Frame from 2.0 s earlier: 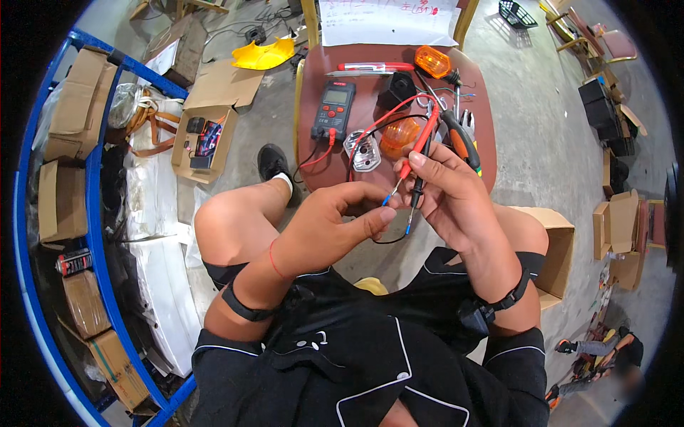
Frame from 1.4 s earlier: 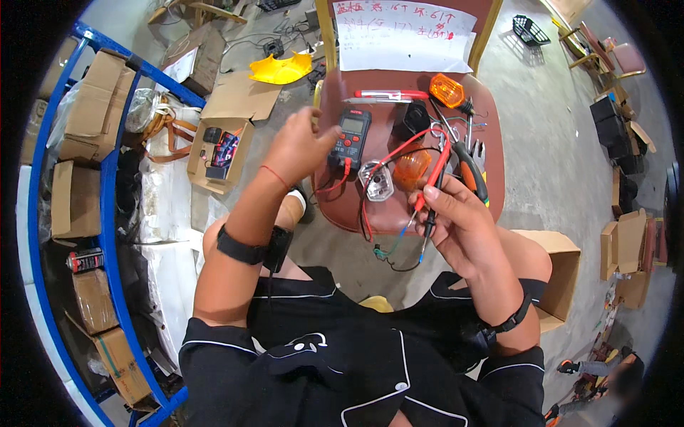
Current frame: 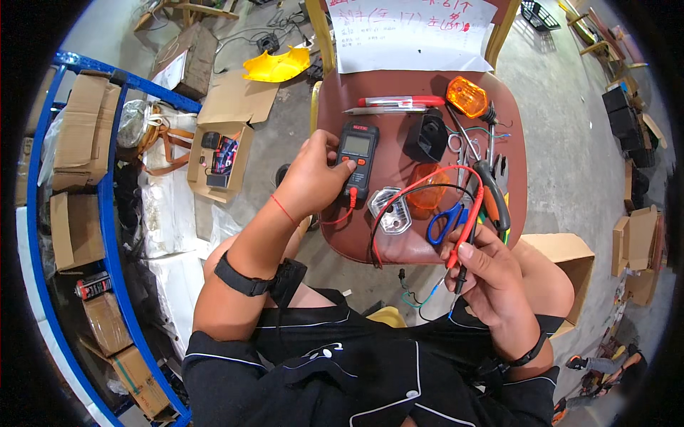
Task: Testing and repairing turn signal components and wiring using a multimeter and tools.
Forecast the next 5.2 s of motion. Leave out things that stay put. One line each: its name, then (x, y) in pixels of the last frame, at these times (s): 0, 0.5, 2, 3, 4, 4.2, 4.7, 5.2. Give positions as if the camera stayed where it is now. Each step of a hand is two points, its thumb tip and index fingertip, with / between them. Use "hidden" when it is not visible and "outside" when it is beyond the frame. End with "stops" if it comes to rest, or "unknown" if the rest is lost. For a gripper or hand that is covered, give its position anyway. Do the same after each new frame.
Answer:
dark grey digital multimeter: (356, 159) (357, 158) hidden (356, 216) stops
red and black test probes: (464, 243) (466, 243) (477, 270) (472, 256) (461, 250) (461, 251) (466, 251) (473, 251)
green and black wire harness with bulb socket: (420, 303) (422, 302) (416, 320) (437, 321) (409, 305) (412, 303) (434, 307) (433, 311)
chrome turn signal reflector: (390, 210) (390, 210) (400, 215) (363, 150) stops
left hand: (348, 164)/(334, 145) (354, 164)/(337, 144) (402, 211)/(392, 193) (428, 318)/(421, 278) (428, 315)/(428, 282) (427, 310)/(428, 289) (431, 303)/(433, 293) (438, 299)/(440, 297)
right hand: (466, 246)/(455, 234) (467, 246)/(457, 233) (483, 274)/(467, 259) (480, 256)/(464, 243) (464, 255)/(454, 238) (463, 256)/(454, 240) (465, 257)/(458, 240) (470, 259)/(465, 241)

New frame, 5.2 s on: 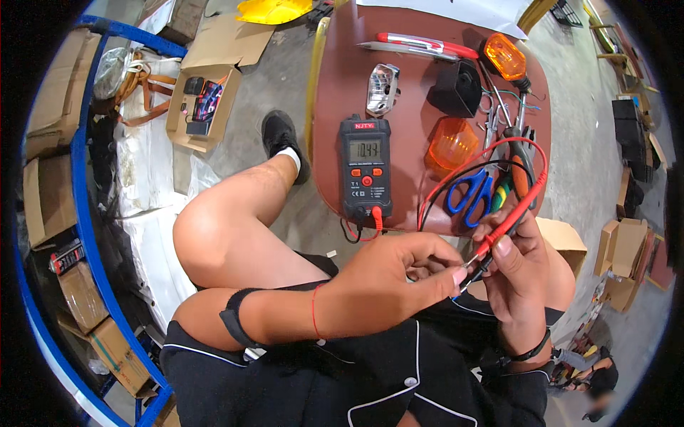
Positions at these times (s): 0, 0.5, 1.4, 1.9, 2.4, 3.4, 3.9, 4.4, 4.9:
green and black wire harness with bulb socket: (454, 296) (452, 284) (462, 300) (457, 289) (462, 285) (462, 280) stops
left hand: (462, 282)/(461, 279) (449, 279)/(445, 271) (448, 279)/(452, 263) (420, 290)/(451, 305) (430, 293)/(467, 301) (443, 299)/(467, 296) (442, 299)/(469, 295) unknown
right hand: (505, 239)/(496, 216) (497, 240)/(490, 220) (506, 238)/(492, 225) (496, 233)/(482, 215) (498, 238)/(485, 220) stops

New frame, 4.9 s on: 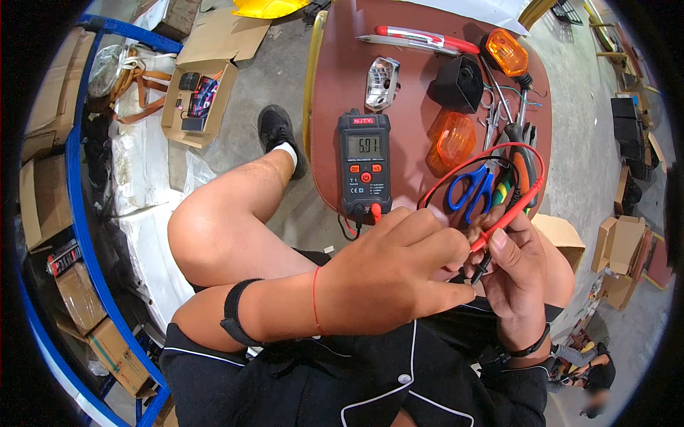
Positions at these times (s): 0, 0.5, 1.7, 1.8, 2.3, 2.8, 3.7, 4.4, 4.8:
red and black test probes: (500, 226) hidden (500, 227) (500, 228) (518, 195) (558, 155) (552, 106) (473, 90) (469, 88)
green and black wire harness with bulb socket: (462, 278) (462, 278) (462, 280) (462, 280) (443, 263) (472, 234) (434, 152) (414, 131) (426, 138)
left hand: (441, 296)/(469, 293) (441, 296)/(470, 293) (442, 298)/(471, 295) (441, 299)/(471, 294) (456, 237)/(473, 201) (490, 198)/(483, 195) outside outside outside/(448, 8)

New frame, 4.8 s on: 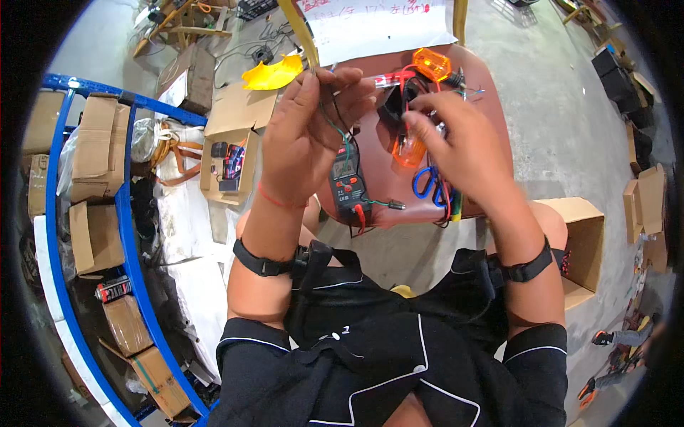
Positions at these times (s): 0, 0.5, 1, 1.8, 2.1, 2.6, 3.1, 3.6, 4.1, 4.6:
green and black wire harness with bulb socket: (349, 147) (379, 155) (381, 157) (342, 141) (340, 134) (345, 131) (346, 132) (356, 127) (363, 115) (383, 103)
left hand: (298, 81)/(333, 74) (340, 85)/(366, 83) (325, 95)/(344, 87) (248, 81)/(259, 70) (240, 85)/(251, 74) (236, 83)/(249, 70) (243, 80)/(259, 67) (256, 78)/(271, 65) (270, 75)/(282, 65) (283, 74)/(302, 64)
right hand: (411, 124)/(422, 111) (383, 174)/(375, 162) (370, 202)/(373, 168) (414, 191)/(383, 167) (413, 186)/(381, 163) (407, 178)/(388, 164) (409, 183)/(399, 173) (394, 168)/(406, 166) (399, 178)/(424, 164) (409, 162)/(418, 160)

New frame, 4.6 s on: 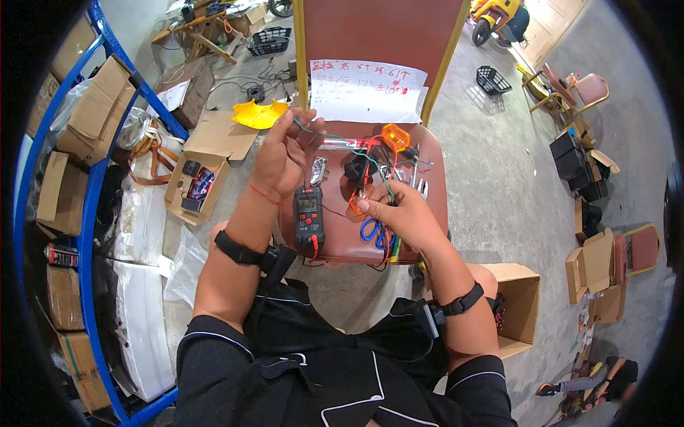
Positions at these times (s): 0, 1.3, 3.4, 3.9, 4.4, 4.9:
green and black wire harness with bulb socket: (353, 157) (339, 185) (361, 242) (350, 261) (347, 260) (340, 263)
left hand: (284, 115)/(300, 112) (307, 127)/(325, 123) (351, 225)/(356, 228) (339, 282)/(340, 278) (336, 277)/(337, 273) (343, 206)/(341, 202)
right hand: (363, 205)/(370, 206) (360, 225)/(360, 221) (371, 231)/(369, 220) (361, 285)/(357, 274) (360, 278)/(358, 267) (382, 198)/(383, 193)

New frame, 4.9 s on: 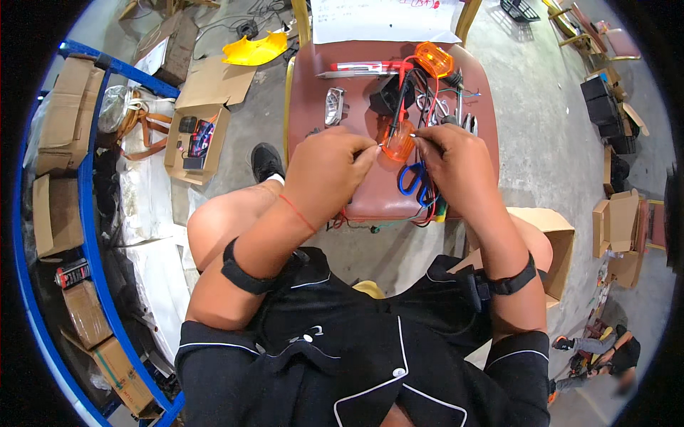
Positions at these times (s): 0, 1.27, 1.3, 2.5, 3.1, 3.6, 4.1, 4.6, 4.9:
red and black test probes: (401, 98) (401, 98) (401, 98) (401, 98) (401, 98) (401, 98) (397, 100) (423, 105) (421, 104)
green and black wire harness with bulb socket: (374, 226) (409, 188) (409, 187) (413, 188) (400, 171) (402, 190) (416, 166) (432, 151) (430, 150)
left hand: (373, 153)/(370, 146) (394, 162)/(387, 158) (394, 162)/(389, 158) (400, 160)/(395, 156) (380, 154)/(373, 153) (384, 150)/(373, 145) (392, 142)/(383, 146) (415, 149)/(403, 152) (413, 142)/(404, 147)
right hand: (424, 140)/(424, 133) (414, 141)/(413, 129) (414, 141)/(414, 129) (416, 140)/(416, 126) (415, 139)/(418, 136) (399, 133)/(397, 128) (402, 127)/(395, 128) (433, 130)/(428, 129) (435, 132)/(430, 137)

